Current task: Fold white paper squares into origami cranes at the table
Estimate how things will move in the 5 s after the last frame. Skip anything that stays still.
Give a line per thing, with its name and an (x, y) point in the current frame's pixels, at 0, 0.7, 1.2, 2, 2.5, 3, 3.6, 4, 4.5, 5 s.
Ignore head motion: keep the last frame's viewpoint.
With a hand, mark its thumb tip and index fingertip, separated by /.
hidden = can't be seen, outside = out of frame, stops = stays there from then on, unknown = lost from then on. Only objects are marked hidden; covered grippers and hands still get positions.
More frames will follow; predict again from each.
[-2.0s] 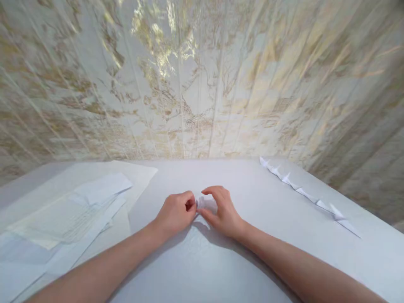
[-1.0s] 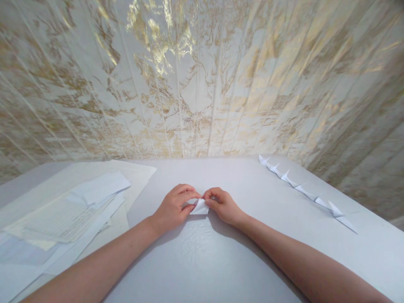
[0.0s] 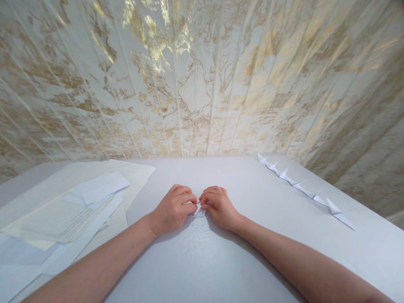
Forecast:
partly folded white paper crane: (199, 210) (199, 212) (194, 205) (195, 207) (199, 194) (198, 201) (201, 199) (200, 202) (199, 200) (199, 197)
left hand: (192, 206)/(196, 213) (196, 204)/(199, 209) (186, 195)/(191, 202) (191, 195)/(196, 202) (193, 195)/(193, 189) (191, 198)/(190, 188) (196, 199)/(198, 196) (192, 196)/(198, 200) (193, 205)/(197, 192) (197, 203)/(196, 204)
right hand: (203, 205)/(201, 208) (203, 203)/(203, 208) (199, 202)/(198, 202) (199, 206)/(199, 202) (204, 192)/(207, 197) (201, 201)/(197, 195) (207, 194)/(206, 191) (203, 196)/(200, 193) (202, 201)/(202, 192) (206, 198)/(204, 190)

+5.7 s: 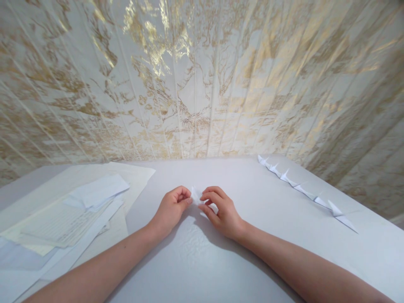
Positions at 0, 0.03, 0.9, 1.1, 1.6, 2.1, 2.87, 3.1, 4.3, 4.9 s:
partly folded white paper crane: (196, 198) (196, 198) (197, 201) (198, 200) (199, 203) (198, 205) (194, 229) (192, 228) (197, 210) (202, 204)
left hand: (194, 200)/(190, 201) (194, 200)/(190, 201) (193, 199)/(196, 195) (193, 198)/(197, 198) (196, 201)/(200, 201) (196, 201)/(195, 206) (203, 218)/(193, 221) (203, 217)/(195, 220) (192, 201)/(199, 205) (199, 204)/(198, 203)
right hand: (203, 205)/(199, 203) (203, 206)/(199, 203) (207, 202)/(202, 205) (208, 201)/(203, 203) (209, 199)/(205, 203) (205, 202)/(202, 201) (199, 226)/(193, 224) (198, 228)/(195, 228) (204, 201)/(203, 202) (208, 198)/(206, 197)

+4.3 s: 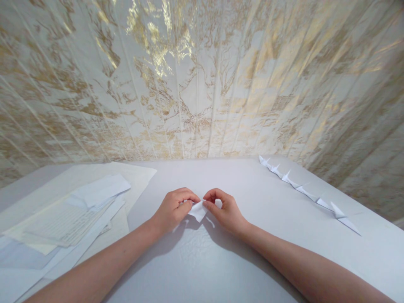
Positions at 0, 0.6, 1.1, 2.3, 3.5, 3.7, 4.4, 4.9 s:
partly folded white paper crane: (198, 210) (203, 205) (201, 201) (199, 201) (200, 205) (201, 209) (198, 203) (199, 200)
left hand: (193, 202)/(201, 206) (201, 204)/(200, 203) (196, 198)/(200, 199) (195, 202)/(195, 205) (199, 202)/(199, 206) (199, 205)/(201, 210) (192, 200)/(195, 187) (199, 204)/(199, 199)
right hand: (205, 202)/(204, 202) (209, 199)/(208, 197) (205, 203)/(203, 199) (206, 204)/(204, 207) (203, 205)/(203, 208) (208, 205)/(204, 212) (208, 204)/(207, 208) (211, 203)/(207, 206)

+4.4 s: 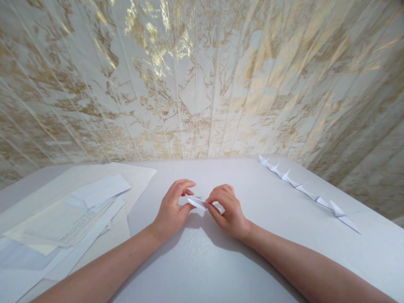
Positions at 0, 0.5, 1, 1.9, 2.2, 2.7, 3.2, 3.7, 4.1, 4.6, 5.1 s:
left hand: (192, 199)/(194, 187) (199, 203)/(199, 199) (196, 202)/(197, 199) (194, 200)/(191, 202) (193, 201)/(192, 201) (194, 202)/(194, 198) (196, 202)/(194, 207) (197, 198)/(198, 205) (198, 200)/(195, 208) (201, 200)/(197, 200) (203, 208)/(197, 202)

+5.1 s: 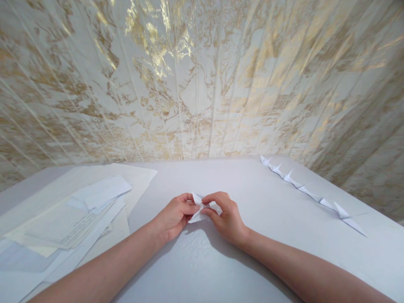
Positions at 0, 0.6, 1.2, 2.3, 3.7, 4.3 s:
partly folded white paper crane: (198, 208) (199, 206) (210, 206) (202, 206) (203, 203) (200, 209)
left hand: (204, 210)/(198, 203) (202, 210)/(199, 192) (205, 204)/(203, 203) (203, 198)/(202, 203) (202, 205)/(200, 210) (201, 197)/(206, 198)
right hand: (203, 207)/(204, 205) (206, 206)/(203, 207) (220, 191)/(218, 195) (207, 208)/(208, 203) (209, 204)/(205, 206) (208, 203)/(206, 209)

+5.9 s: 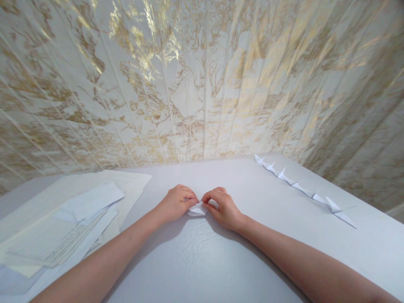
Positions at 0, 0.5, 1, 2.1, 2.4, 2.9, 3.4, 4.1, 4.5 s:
left hand: (197, 201)/(199, 208) (195, 205)/(199, 210) (196, 209)/(195, 212) (192, 207)/(193, 202) (192, 206)/(191, 206) (192, 207)/(192, 204) (191, 207)/(193, 204) (194, 206)/(195, 207) (196, 212)/(199, 215)
right hand: (205, 204)/(203, 205) (206, 204)/(201, 206) (204, 213)/(203, 215) (205, 211)/(204, 214) (205, 211)/(204, 215) (205, 212)/(204, 214) (205, 211)/(204, 215) (206, 210)/(205, 210) (210, 207)/(202, 203)

